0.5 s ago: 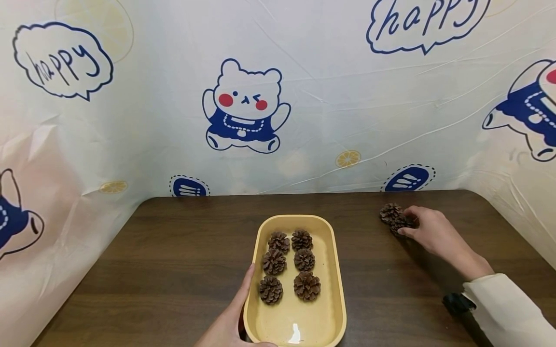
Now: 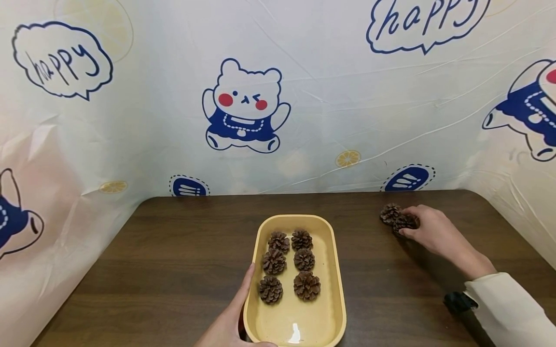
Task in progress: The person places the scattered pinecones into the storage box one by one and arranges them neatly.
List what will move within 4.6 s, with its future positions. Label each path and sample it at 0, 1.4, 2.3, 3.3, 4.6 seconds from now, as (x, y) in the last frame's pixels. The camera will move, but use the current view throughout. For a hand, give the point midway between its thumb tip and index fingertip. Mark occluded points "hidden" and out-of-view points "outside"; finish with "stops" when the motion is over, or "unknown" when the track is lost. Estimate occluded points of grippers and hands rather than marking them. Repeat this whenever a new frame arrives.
brown pinecone: (404, 225) (407, 227) (400, 226) (382, 232) (325, 270)
right hand: (394, 223) (396, 225) (387, 226) (366, 233) (312, 270)

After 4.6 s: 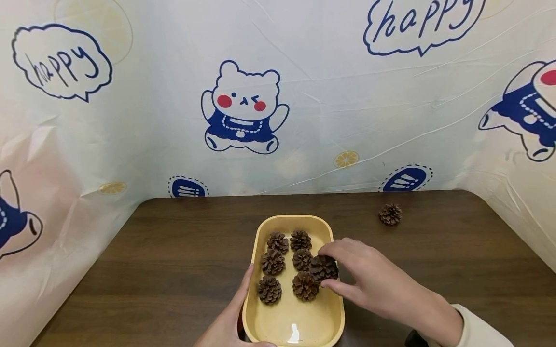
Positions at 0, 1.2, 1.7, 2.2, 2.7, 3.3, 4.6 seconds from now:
brown pinecone: (323, 270) (280, 314) (273, 319) (271, 322) stops
right hand: (310, 270) (270, 315) (263, 319) (258, 323) (258, 323) (259, 320) (290, 274)

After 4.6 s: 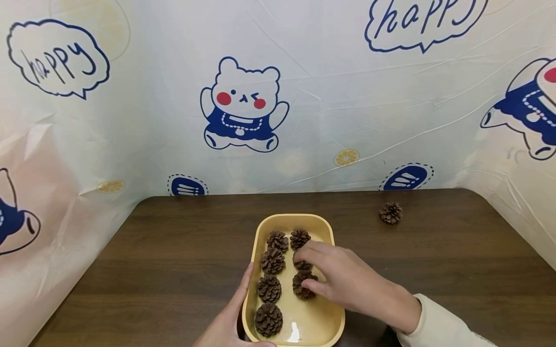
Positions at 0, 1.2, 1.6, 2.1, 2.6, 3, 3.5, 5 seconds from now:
brown pinecone: (391, 213) (391, 213) (391, 213) (391, 213) (391, 209) (391, 209) (391, 209) (379, 210)
right hand: (290, 273) (356, 221) (366, 214) (376, 210) (382, 206) (383, 205) (384, 206) (370, 210)

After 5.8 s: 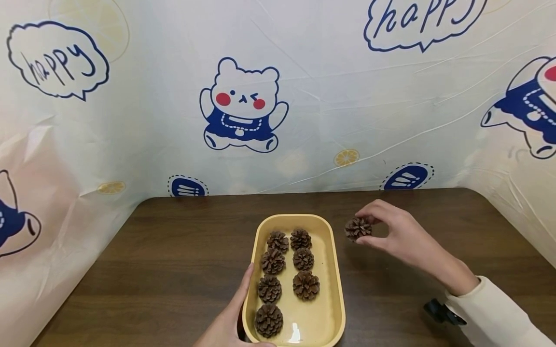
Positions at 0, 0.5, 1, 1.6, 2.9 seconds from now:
brown pinecone: (359, 228) (341, 253) (324, 279) (309, 310) (308, 324)
right hand: (348, 231) (329, 259) (310, 283) (297, 314) (301, 326)

